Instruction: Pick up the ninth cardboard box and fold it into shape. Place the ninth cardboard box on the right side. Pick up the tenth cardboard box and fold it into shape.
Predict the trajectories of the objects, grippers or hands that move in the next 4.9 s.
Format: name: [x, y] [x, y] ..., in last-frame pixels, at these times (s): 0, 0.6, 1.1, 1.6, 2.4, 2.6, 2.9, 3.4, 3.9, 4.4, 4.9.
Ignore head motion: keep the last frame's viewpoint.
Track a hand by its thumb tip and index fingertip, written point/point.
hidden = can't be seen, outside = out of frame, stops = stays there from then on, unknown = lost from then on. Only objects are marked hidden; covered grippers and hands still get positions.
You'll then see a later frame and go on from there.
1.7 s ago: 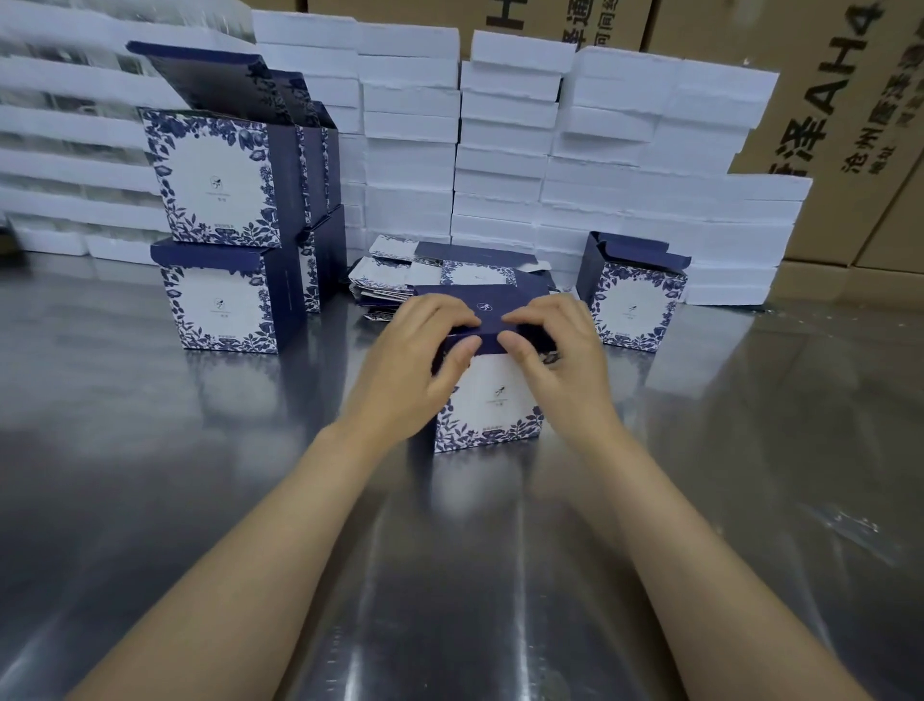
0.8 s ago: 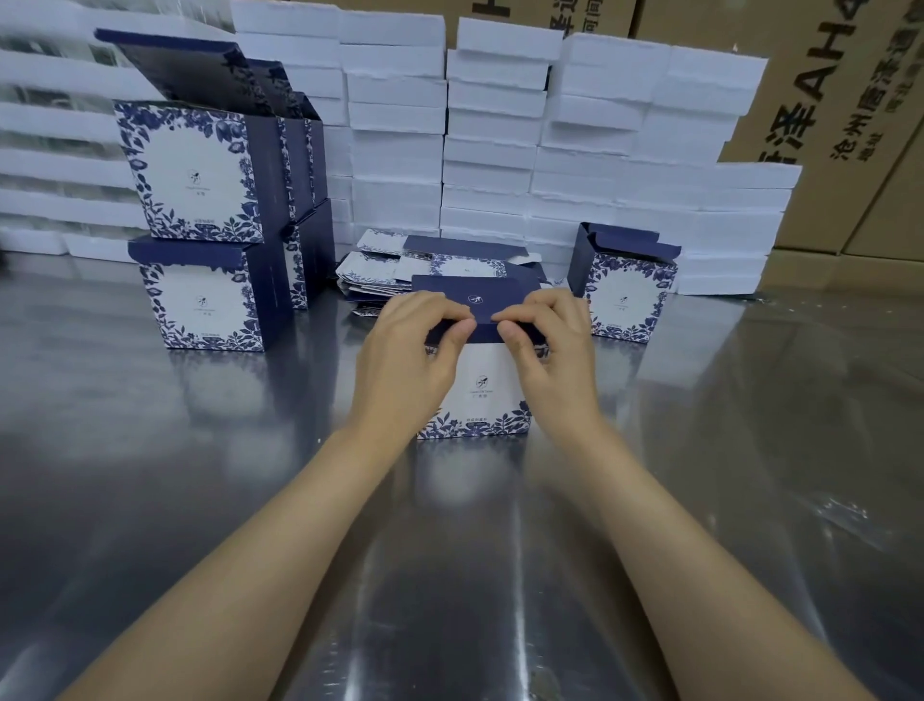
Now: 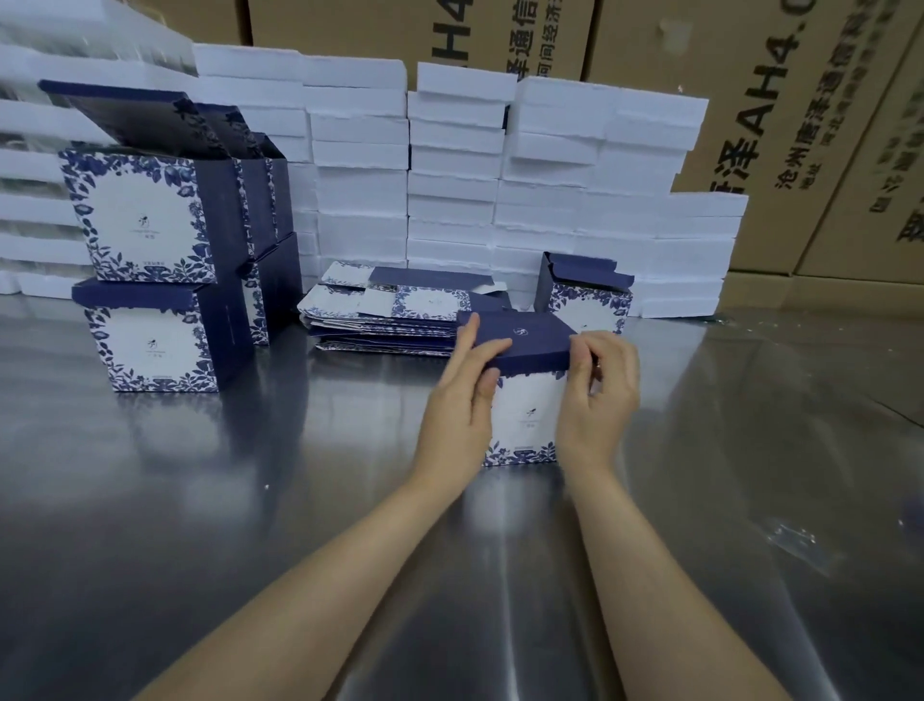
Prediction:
navy floral cardboard box: [521, 387] [604, 348] [624, 346] stops
navy floral cardboard box: [414, 295] [414, 295] [414, 295] [414, 295] [414, 295] [414, 298] [416, 297] [412, 212] [406, 334] [377, 387] [400, 415]
left hand: [490, 365]/[515, 340] [579, 356]/[570, 301] [555, 353]/[542, 331] [349, 371]/[370, 365] [348, 377]/[371, 376] [349, 376]/[371, 376] [352, 375]/[372, 379] [351, 375]/[373, 375] [302, 356]/[337, 360] [320, 352]/[358, 359] [394, 416]/[408, 395]
right hand: [581, 344]/[568, 343] [644, 337]/[656, 312] [615, 351]/[660, 313] [426, 420]/[406, 402] [435, 338]/[435, 324] [434, 336]/[426, 324] [434, 336]/[425, 321] [457, 274]/[459, 234] [482, 279]/[470, 255] [397, 377]/[399, 355] [409, 401]/[419, 392]

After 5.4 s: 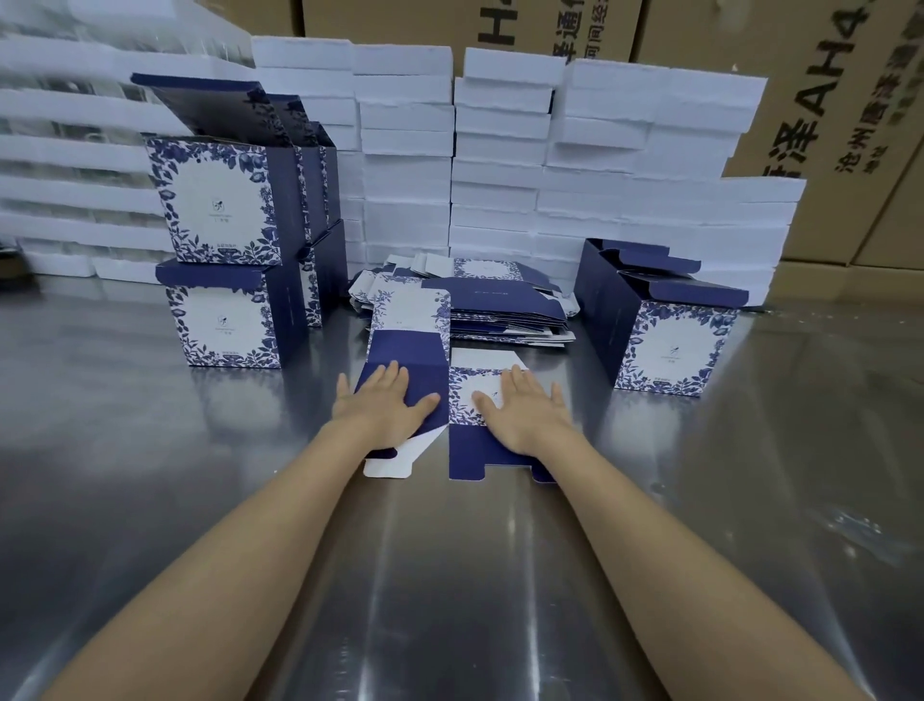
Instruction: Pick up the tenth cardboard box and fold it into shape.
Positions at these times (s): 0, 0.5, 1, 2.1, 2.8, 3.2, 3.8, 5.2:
navy floral cardboard box: [446, 393] [446, 395] [457, 361] [436, 323] [455, 331] [442, 329] [458, 331] [483, 337]
left hand: [433, 390]/[399, 362] [419, 397]/[395, 369] [398, 349]/[414, 317] [443, 377]/[377, 285] [357, 323]/[386, 332] [341, 322]/[370, 329] [415, 352]/[423, 347] [402, 383]/[442, 328]
right hand: [479, 390]/[509, 366] [481, 393]/[499, 369] [521, 345]/[501, 332] [460, 360]/[490, 308] [539, 355]/[528, 340] [505, 393]/[493, 333] [491, 366]/[521, 305] [565, 320]/[514, 303]

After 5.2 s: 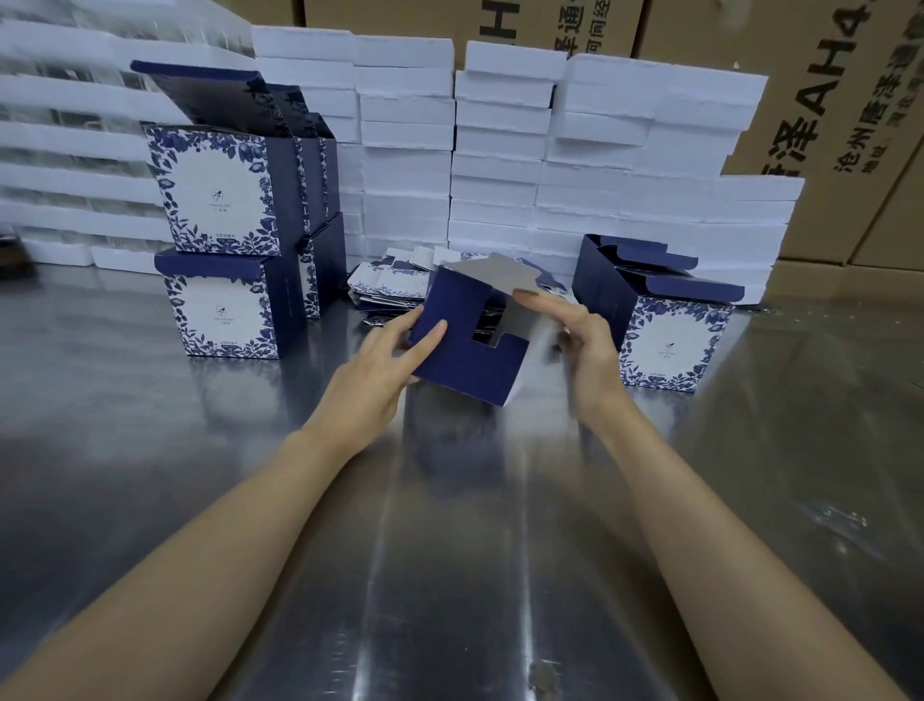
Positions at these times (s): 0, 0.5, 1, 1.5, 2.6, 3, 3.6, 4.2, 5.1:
navy floral cardboard box: [479, 330] [487, 329] [484, 327] [488, 329] [484, 348] [472, 332] [454, 340] [456, 336] [415, 326]
left hand: [399, 374]/[439, 321] [407, 371]/[447, 318] [410, 376]/[443, 322] [420, 377]/[454, 326] [444, 381]/[430, 309] [416, 378]/[423, 325] [393, 355]/[388, 318] [465, 408]/[413, 324] [403, 345]/[359, 319]
right hand: [560, 314]/[510, 296] [522, 334]/[551, 282] [519, 314]/[512, 304] [547, 334]/[524, 300] [549, 323]/[543, 285] [530, 334]/[525, 300] [510, 375]/[517, 332] [484, 377]/[545, 328] [469, 399]/[442, 375]

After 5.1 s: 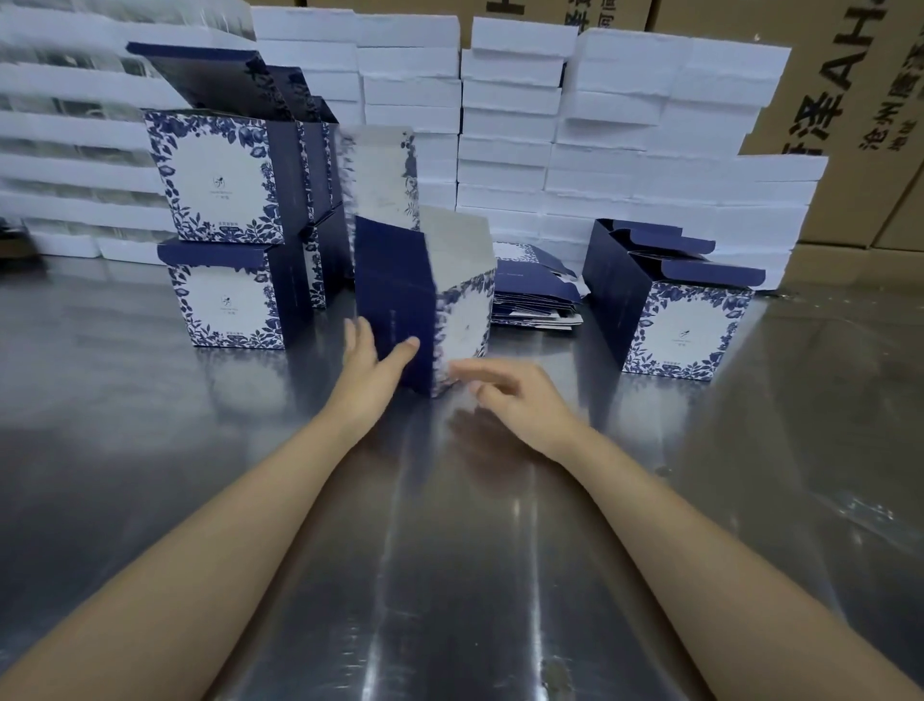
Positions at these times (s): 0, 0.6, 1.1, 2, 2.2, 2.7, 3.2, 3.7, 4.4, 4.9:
navy floral cardboard box: [422, 315] [471, 339] [487, 317] [482, 306] [464, 346] [508, 379] [489, 386] [479, 390] [469, 379] [460, 369]
left hand: [410, 334]/[365, 308] [429, 362]/[430, 326] [450, 341]/[435, 299] [459, 327]/[421, 237] [406, 287]/[396, 251] [462, 311]/[490, 311] [431, 310]/[420, 354] [414, 284]/[416, 355] [403, 301]/[392, 352] [396, 289]/[433, 301]
right hand: [477, 389]/[450, 364] [531, 337]/[543, 315] [510, 359]/[536, 316] [515, 319]/[538, 253] [530, 309]/[506, 266] [546, 314]/[538, 281] [553, 300]/[523, 307] [544, 299]/[548, 339] [533, 302]/[511, 331] [540, 299]/[524, 308]

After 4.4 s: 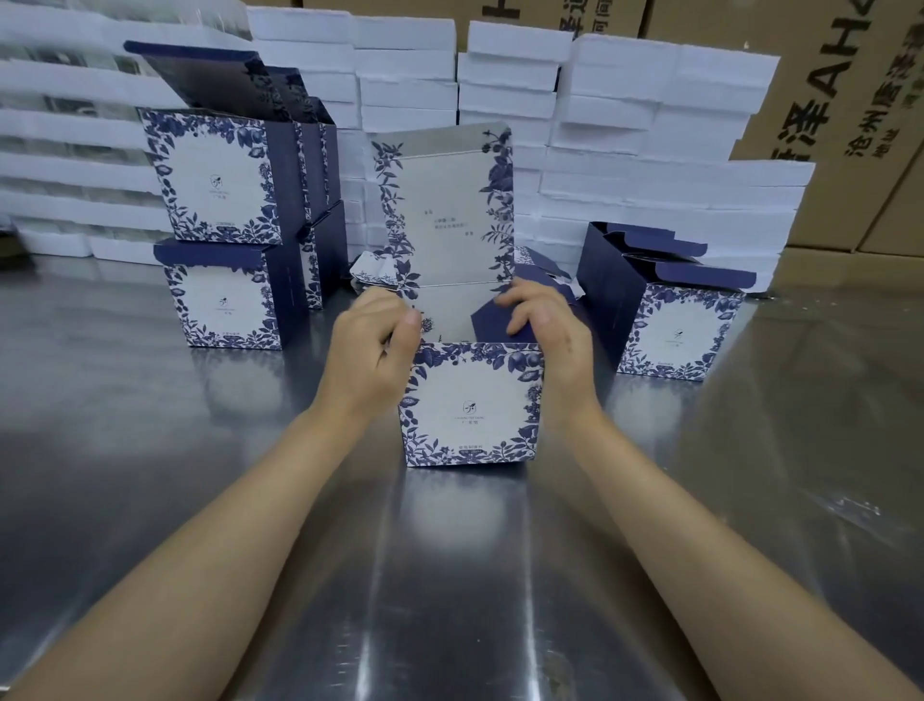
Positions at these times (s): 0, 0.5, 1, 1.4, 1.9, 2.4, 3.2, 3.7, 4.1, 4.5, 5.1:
navy floral cardboard box: [469, 379] [460, 370] [466, 377] [490, 403] [478, 399] [490, 382] [473, 362] [471, 372] [467, 370] [466, 373] [448, 369]
left hand: [404, 301]/[393, 353] [397, 289]/[433, 302] [417, 299]/[403, 270] [424, 314]/[410, 335] [420, 294]/[415, 251] [410, 291]/[442, 298] [455, 331]/[453, 306] [442, 294]/[451, 291] [438, 296]/[450, 299] [457, 300]/[467, 302] [439, 293]/[440, 287]
right hand: [532, 303]/[510, 332] [539, 300]/[523, 309] [516, 299]/[515, 295] [530, 320]/[557, 325] [563, 288]/[534, 284] [558, 290]/[529, 284] [501, 330]/[496, 309] [505, 302]/[501, 301] [490, 302]/[489, 310] [483, 304]/[488, 305] [514, 301]/[508, 298]

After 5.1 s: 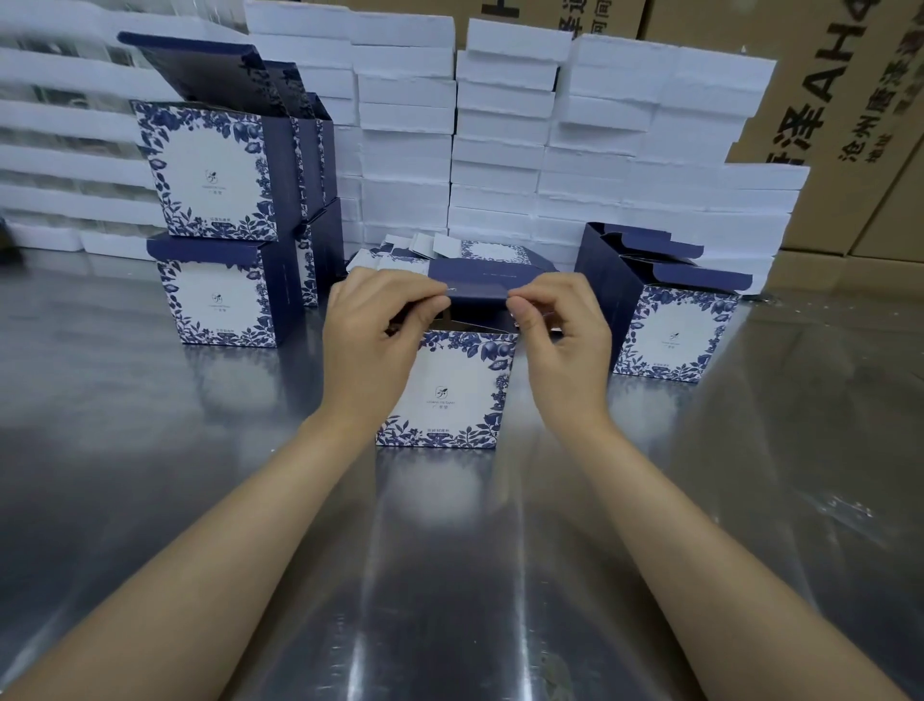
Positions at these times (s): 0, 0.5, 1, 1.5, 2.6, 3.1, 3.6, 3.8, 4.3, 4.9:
navy floral cardboard box: [446, 369] [451, 365] [474, 358] [472, 354] [485, 370] [459, 371] [460, 354] [445, 359] [451, 365] [460, 363]
left hand: [437, 292]/[439, 286] [397, 285]/[407, 285] [450, 316]/[450, 303] [452, 319]/[457, 313] [450, 308]/[464, 291] [436, 311]/[448, 283] [396, 291]/[426, 298] [408, 298]/[427, 300] [405, 300]/[421, 306] [480, 330]/[467, 318]
right hand: [512, 301]/[507, 297] [517, 293]/[518, 284] [517, 308]/[512, 293] [506, 323]/[505, 308] [567, 304]/[542, 292] [456, 325]/[446, 311] [486, 340]/[494, 309] [452, 334]/[461, 327] [516, 304]/[488, 315] [516, 300]/[514, 322]

